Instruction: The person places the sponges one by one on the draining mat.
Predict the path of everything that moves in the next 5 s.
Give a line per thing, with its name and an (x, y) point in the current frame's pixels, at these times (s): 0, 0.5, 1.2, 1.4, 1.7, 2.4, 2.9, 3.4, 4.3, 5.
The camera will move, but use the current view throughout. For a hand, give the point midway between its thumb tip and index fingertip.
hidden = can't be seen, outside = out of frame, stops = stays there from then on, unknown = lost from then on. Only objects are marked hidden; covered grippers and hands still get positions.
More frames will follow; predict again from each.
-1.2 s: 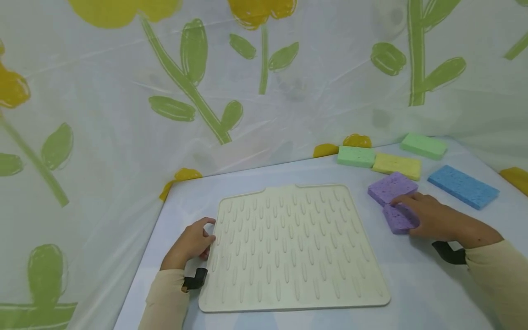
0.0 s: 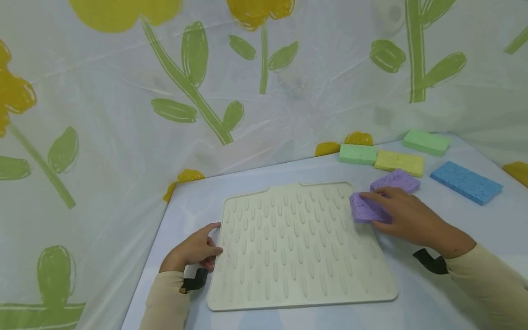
purple sponge: (370, 208) (344, 203) (306, 202) (295, 201) (283, 203) (260, 207) stops
cream draining mat: (297, 244) (300, 242) (305, 242) stops
left hand: (219, 240) (222, 239) (227, 238) stops
right hand: (366, 211) (338, 206) (299, 204) (288, 204) (274, 205) (252, 209) (246, 208) (246, 209) (277, 199) (327, 196)

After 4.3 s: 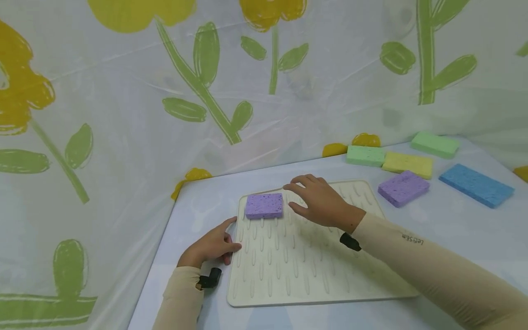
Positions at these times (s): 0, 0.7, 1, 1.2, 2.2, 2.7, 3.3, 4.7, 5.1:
right hand: (285, 197) (335, 195) (349, 192) (358, 189) (383, 184) (394, 187) stops

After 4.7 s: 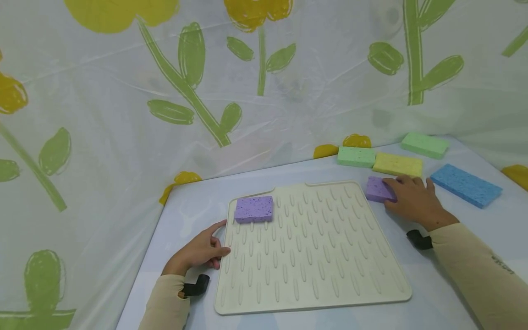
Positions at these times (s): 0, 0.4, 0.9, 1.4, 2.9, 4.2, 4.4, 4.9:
purple sponge: (384, 189) (384, 187) (382, 186) (369, 181) (326, 211) (269, 237) (262, 240) (254, 249)
right hand: (386, 191) (386, 189) (383, 186) (370, 184) (324, 214) (268, 246) (262, 251) (254, 258)

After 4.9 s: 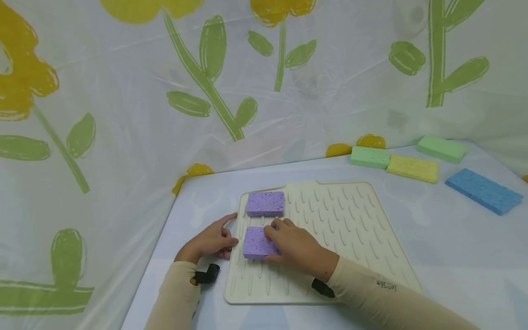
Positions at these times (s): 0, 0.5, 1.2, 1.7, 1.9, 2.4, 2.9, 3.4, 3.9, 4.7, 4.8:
right hand: (266, 251) (266, 255) (267, 249) (298, 211) (316, 198) (358, 181) (378, 180) (394, 176) (405, 172) (411, 169) (411, 170)

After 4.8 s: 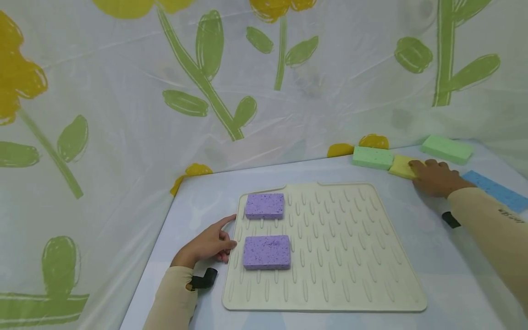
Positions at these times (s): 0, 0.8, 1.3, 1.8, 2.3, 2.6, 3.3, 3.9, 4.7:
yellow sponge: (412, 169) (413, 175) (412, 177) (384, 181) (354, 186) (340, 192) (318, 202) (311, 204) (312, 206)
right hand: (415, 171) (416, 178) (413, 180) (386, 185) (356, 193) (342, 198) (316, 207) (309, 208) (308, 209)

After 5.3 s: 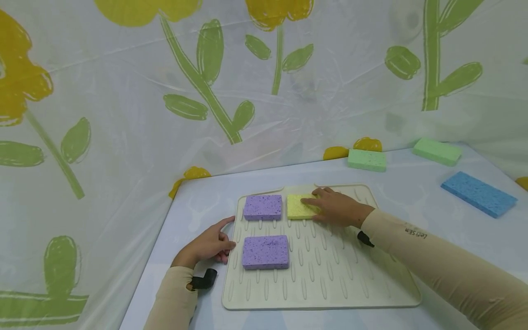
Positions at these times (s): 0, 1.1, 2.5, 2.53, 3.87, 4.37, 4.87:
right hand: (306, 211) (311, 201) (407, 172) (410, 172) unknown

